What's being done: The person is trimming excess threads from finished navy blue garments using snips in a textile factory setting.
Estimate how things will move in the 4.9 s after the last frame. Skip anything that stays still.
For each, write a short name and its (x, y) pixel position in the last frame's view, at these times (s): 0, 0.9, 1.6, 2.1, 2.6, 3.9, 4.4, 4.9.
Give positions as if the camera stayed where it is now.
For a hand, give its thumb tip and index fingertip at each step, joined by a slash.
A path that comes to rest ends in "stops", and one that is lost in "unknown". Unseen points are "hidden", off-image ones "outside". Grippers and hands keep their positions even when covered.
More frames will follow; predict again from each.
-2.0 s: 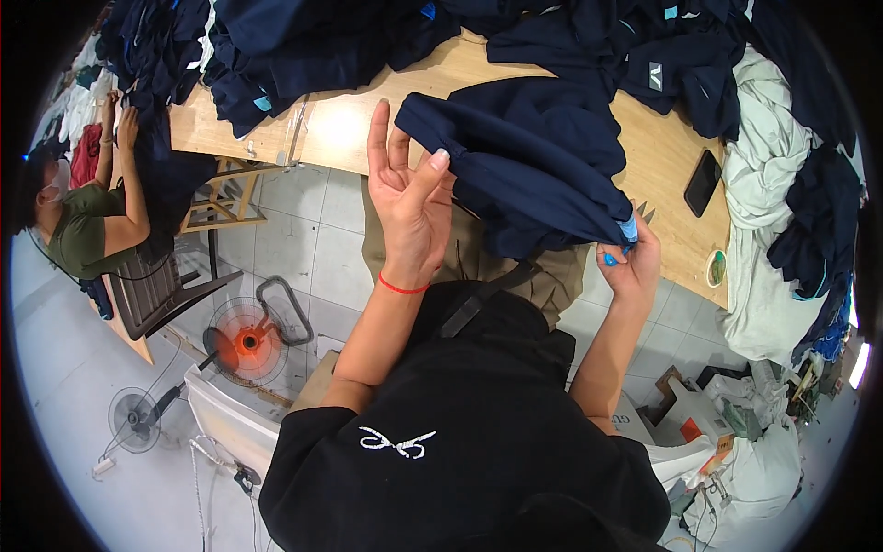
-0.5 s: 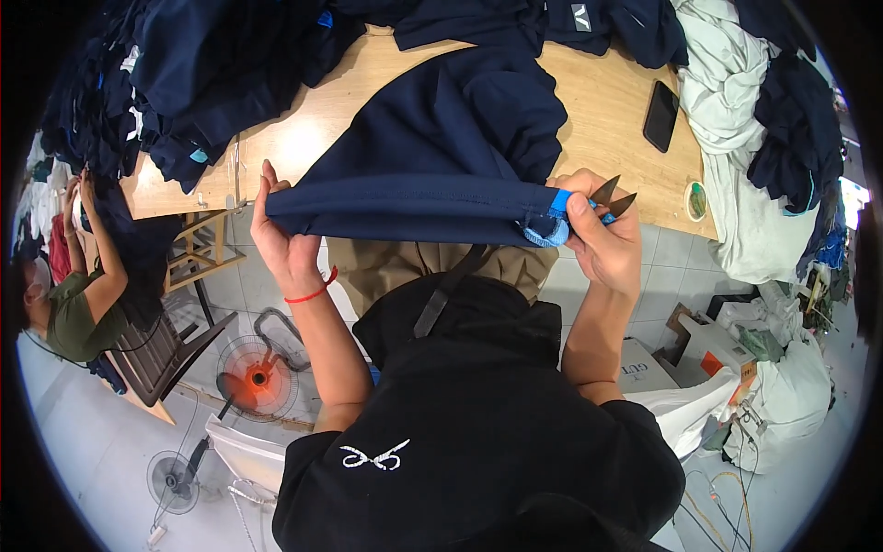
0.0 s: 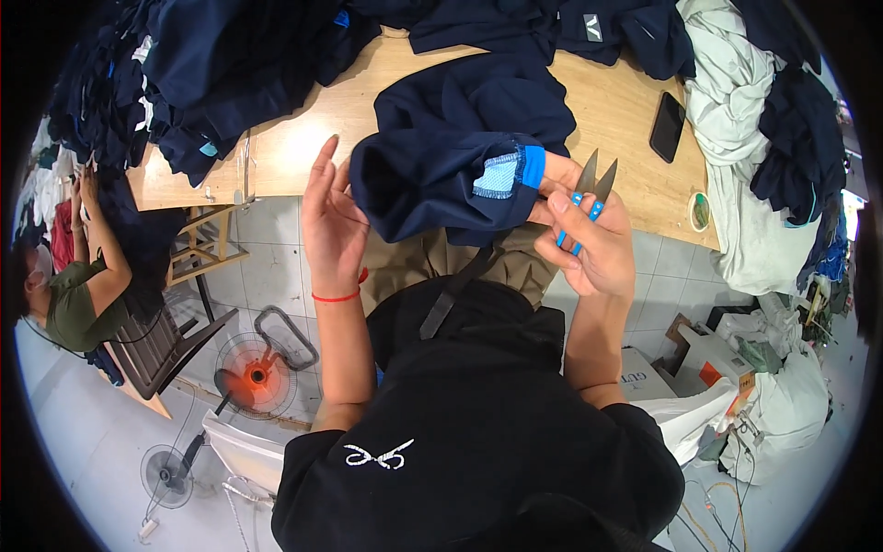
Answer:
navy blue shorts: (462, 145) (540, 143) (627, 124) (506, 128) (511, 127) (533, 146) (481, 161) (484, 150)
blue-handled thread snips: (585, 204) (678, 186) (798, 200) (546, 192) (614, 140) (654, 172) (649, 181) (623, 206)
left hand: (322, 169)/(339, 137) (449, 172)/(426, 143) (473, 169)/(477, 176) (440, 160)/(426, 141) (418, 163)/(392, 125) (401, 177)/(409, 165) (312, 174)/(319, 198) (264, 186)/(332, 142)
right hand: (553, 194)/(533, 170) (640, 157)/(659, 142) (785, 135)/(787, 120) (518, 170)/(520, 161) (596, 119)/(592, 117) (639, 172)/(625, 161) (639, 176)/(625, 167) (625, 168)/(615, 165)

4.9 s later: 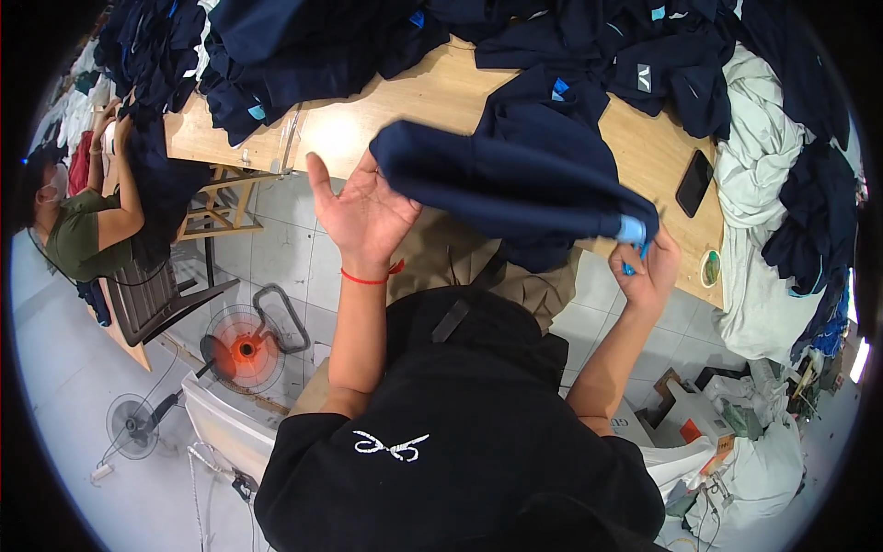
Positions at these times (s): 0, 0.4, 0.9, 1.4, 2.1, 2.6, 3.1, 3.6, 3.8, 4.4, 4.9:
navy blue shorts: (531, 172) (528, 160) (536, 160) (536, 145) (534, 149) (537, 148) (539, 146) (536, 145) (531, 145) (496, 161) (542, 181)
blue-handled thread snips: (643, 248) (628, 236) (614, 235) (618, 250) (553, 245) (550, 245) (545, 241) (536, 219) (556, 220) (663, 224) (733, 231)
left hand: (314, 159)/(392, 133) (296, 176)/(369, 128) (367, 174)/(403, 175) (493, 172)/(504, 169) (510, 220)/(500, 185) (509, 224)/(500, 195) (511, 223)/(501, 199) (507, 220)/(495, 192) (492, 198)/(471, 156) (352, 149)/(328, 132) (363, 104)/(367, 108)
right hand: (651, 213)/(643, 209) (634, 204)/(627, 192) (622, 201)/(600, 174) (588, 220)/(591, 203) (527, 243)/(548, 230) (524, 239)/(547, 236) (523, 235)/(542, 233) (531, 233)/(542, 232) (543, 227)/(553, 226) (625, 195)/(632, 189) (708, 188)/(700, 191)

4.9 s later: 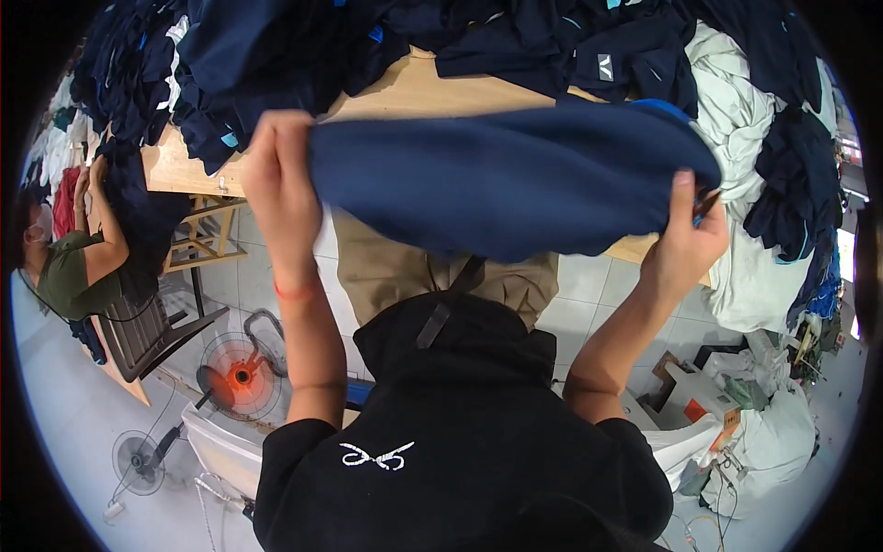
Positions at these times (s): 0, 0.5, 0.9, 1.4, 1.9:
navy blue shorts: (504, 179) (452, 155) (451, 150) (448, 177) (438, 183)
blue-handled thread snips: (705, 206) (583, 216) (566, 209) (629, 247) (688, 222)
left hand: (326, 125)/(331, 128) (381, 183)/(354, 163) (364, 196)/(357, 185) (255, 175)/(274, 155) (232, 191)/(258, 168)
right hand: (673, 166)/(667, 171) (560, 199)/(567, 199) (545, 199)/(550, 187) (656, 194)/(650, 181) (671, 203)/(669, 186)

